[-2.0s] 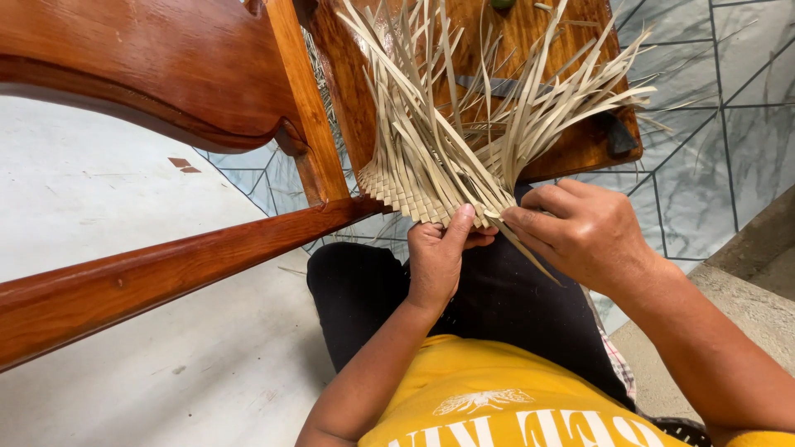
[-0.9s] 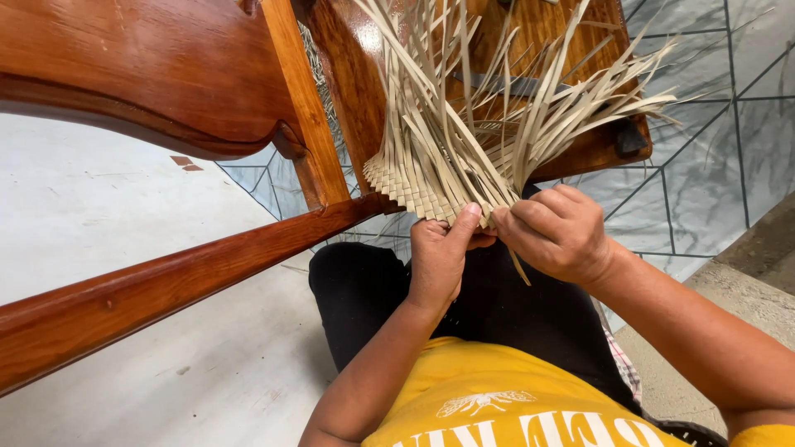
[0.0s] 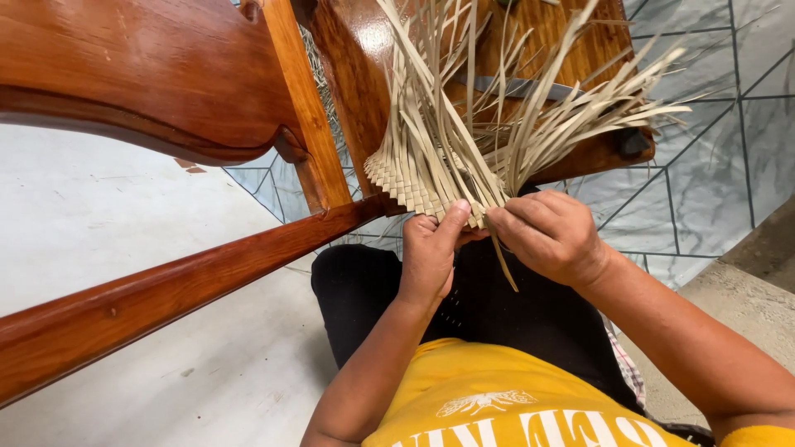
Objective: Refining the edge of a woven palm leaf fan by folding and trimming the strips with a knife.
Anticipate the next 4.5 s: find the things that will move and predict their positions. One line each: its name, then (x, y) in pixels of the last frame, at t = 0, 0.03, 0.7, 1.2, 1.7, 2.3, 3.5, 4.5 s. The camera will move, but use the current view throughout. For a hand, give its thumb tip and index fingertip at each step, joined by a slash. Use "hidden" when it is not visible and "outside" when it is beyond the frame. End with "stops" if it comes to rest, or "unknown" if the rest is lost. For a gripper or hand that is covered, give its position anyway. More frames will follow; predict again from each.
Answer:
woven palm leaf fan: (450, 161) (450, 161) (425, 159) (431, 164) (432, 167) (434, 170) (430, 170) (462, 157)
knife with black handle: (559, 94) (559, 94) (559, 94) (575, 99) (672, 166) (562, 237) (644, 162) (601, 107)
left hand: (464, 202)/(475, 219) (465, 202)/(476, 219) (424, 206)/(440, 217) (437, 213)/(454, 216) (445, 211)/(463, 217) (447, 217)/(464, 221) (421, 212)/(441, 216) (475, 216)/(491, 227)
right hand: (493, 213)/(495, 213) (493, 212)/(495, 213) (588, 145)/(580, 136) (601, 125)/(587, 92) (745, 229)/(715, 191) (628, 269)/(588, 246) (671, 200)/(666, 173) (637, 179)/(640, 160)

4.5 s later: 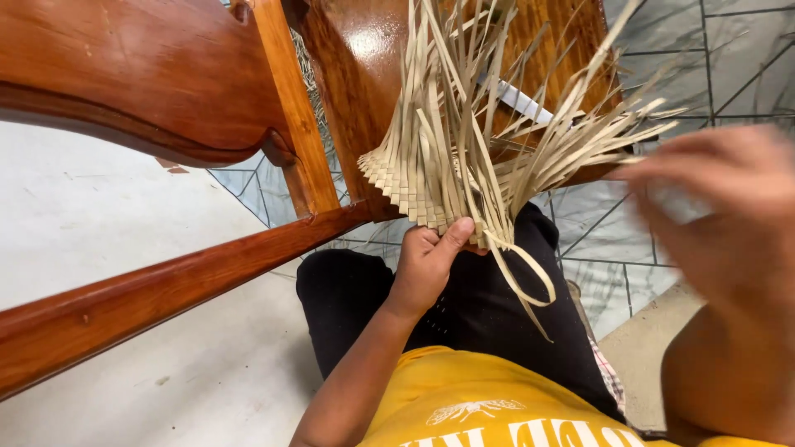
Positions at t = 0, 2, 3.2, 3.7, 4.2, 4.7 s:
woven palm leaf fan: (455, 168) (453, 174) (447, 182) (451, 177) (408, 178) (421, 181)
knife with black handle: (547, 119) (547, 119) (547, 119) (547, 119) (543, 129) (752, 163)
left hand: (467, 227)/(483, 238) (468, 236)/(471, 242) (474, 248)/(480, 248) (475, 224)/(456, 251) (402, 213)/(397, 231) (414, 227)/(422, 224)
right hand: (627, 194)/(630, 176) (481, 2)/(479, 20) (424, 16)/(431, 38) (528, 166)/(527, 173) (592, 152)/(599, 136) (720, 205)/(720, 175)

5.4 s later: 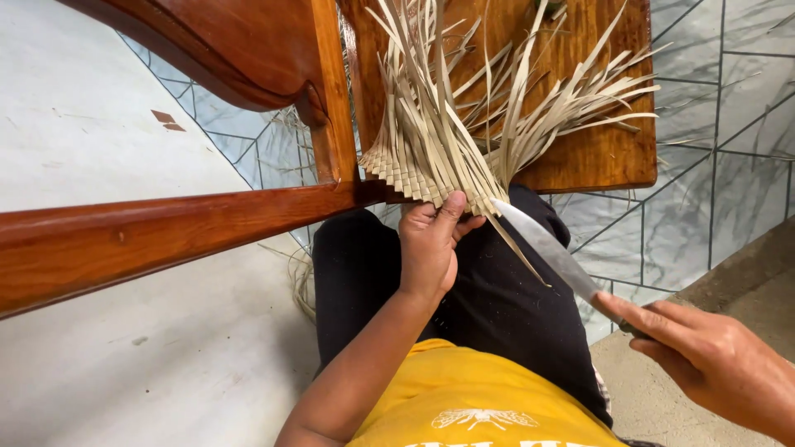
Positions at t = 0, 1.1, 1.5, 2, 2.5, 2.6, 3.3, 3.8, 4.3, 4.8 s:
woven palm leaf fan: (445, 151) (464, 148) (453, 151) (454, 161) (459, 161) (459, 166) (455, 172) stops
knife with black handle: (581, 283) (579, 259) (553, 269) (558, 270) (637, 96) (621, 82) (597, 96) stops
left hand: (457, 200)/(463, 192) (479, 195)/(487, 195) (464, 185)/(468, 183) (461, 200)/(464, 197) (474, 207)/(466, 188) (474, 207)/(470, 190) (478, 207)/(457, 186) (484, 209)/(455, 184) (491, 212)/(461, 186) (493, 210)/(464, 184)
right hand: (644, 350)/(601, 291) (630, 300)/(598, 271) (588, 314)/(564, 278) (597, 301)/(579, 279) (635, 164)/(637, 126) (624, 144)/(622, 106) (540, 264)/(541, 262) (509, 239)/(512, 216) (513, 223)/(520, 216) (517, 221)/(517, 216)

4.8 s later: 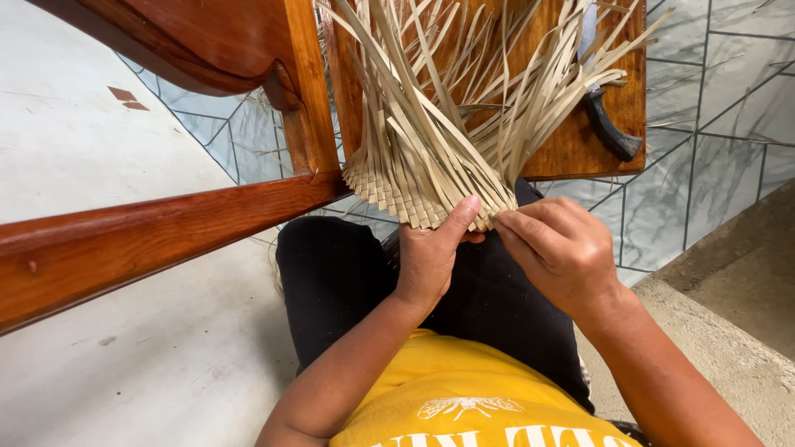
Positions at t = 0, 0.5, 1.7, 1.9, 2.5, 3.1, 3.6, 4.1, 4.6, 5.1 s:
woven palm leaf fan: (440, 164) (445, 154) (460, 137) (462, 135) (465, 141) (465, 139) (461, 144) (452, 150) (448, 152) (443, 140)
knife with black handle: (590, 84) (590, 84) (590, 84) (590, 84) (590, 84) (590, 84) (590, 84) (590, 84) (590, 84) (601, 66)
left hand: (476, 204)/(446, 175) (484, 193)/(457, 173) (503, 176)/(476, 178) (504, 177)/(482, 180) (510, 179)/(489, 183) (510, 178)/(478, 178) (502, 186)/(463, 172) (492, 214)/(450, 172) (485, 214)/(447, 168) (472, 210)/(439, 164)
right hand: (502, 217)/(502, 211) (504, 208)/(503, 202) (515, 202)/(516, 198) (517, 204)/(517, 198) (509, 203)/(518, 203) (525, 205)/(518, 200) (510, 214)/(508, 212) (516, 230)/(498, 208) (504, 243)/(487, 212) (591, 139)/(618, 102)

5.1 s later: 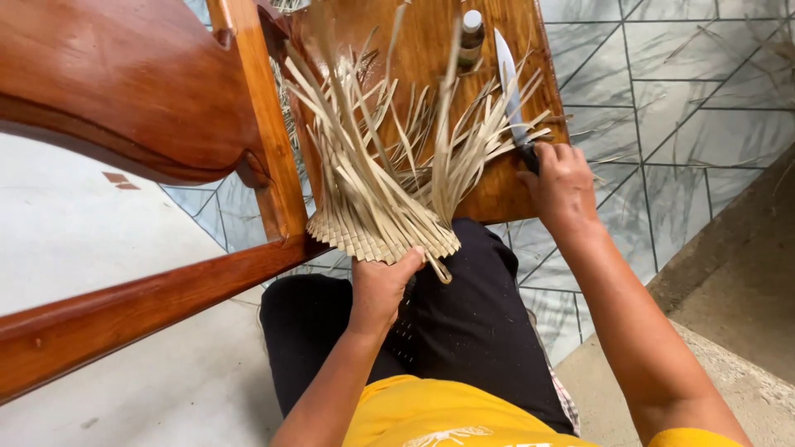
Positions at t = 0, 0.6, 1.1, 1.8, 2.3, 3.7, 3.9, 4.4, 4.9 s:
woven palm leaf fan: (390, 201) (373, 207) (371, 208) (370, 210) (372, 211) (374, 214) (376, 213) (376, 206) (372, 204)
knife with black handle: (517, 122) (635, 256) (529, 307) (525, 305) (516, 311) (506, 317) (508, 315) (543, 228) (500, 123)
left hand: (424, 260)/(391, 222) (405, 251)/(394, 229) (403, 250)/(392, 226) (406, 251)/(395, 230) (404, 255)/(398, 242) (402, 253)/(394, 228) (403, 254)/(395, 230) (397, 244)/(400, 230) (407, 255)/(401, 243)
right hand: (525, 181)/(537, 149) (684, 290)/(661, 254) (594, 348)/(568, 317) (585, 347)/(558, 314) (573, 353)/(546, 324) (552, 352)/(535, 332) (557, 353)/(536, 329) (563, 258)/(558, 245) (514, 172)/(516, 152)

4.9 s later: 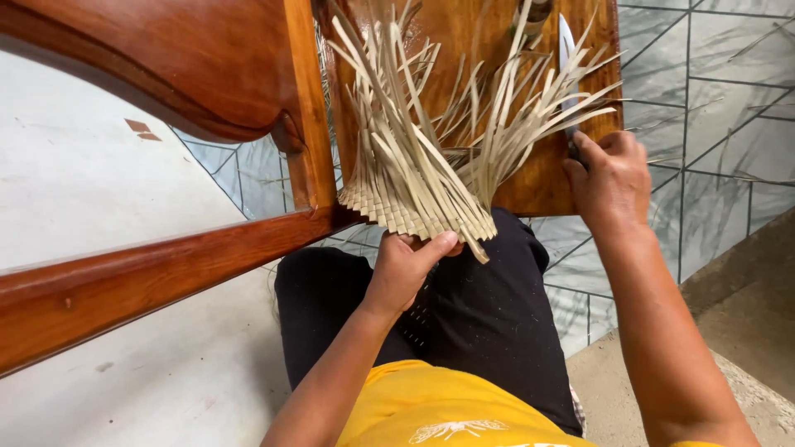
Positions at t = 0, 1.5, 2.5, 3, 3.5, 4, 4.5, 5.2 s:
knife with black handle: (570, 109) (563, 141) stops
left hand: (453, 239)/(446, 225) (440, 237)/(434, 249) (458, 251)/(427, 262) (453, 256)/(438, 254) (455, 249)/(427, 275) (451, 251)/(436, 268) (457, 253)/(447, 266) (451, 251)/(433, 281)
right hand: (570, 165)/(579, 144) (462, 137)/(469, 131) (461, 139)/(469, 137) (460, 226)/(464, 221) (462, 224)/(467, 227) (471, 232)/(458, 230) (464, 235)/(471, 240) (457, 275)/(462, 275)

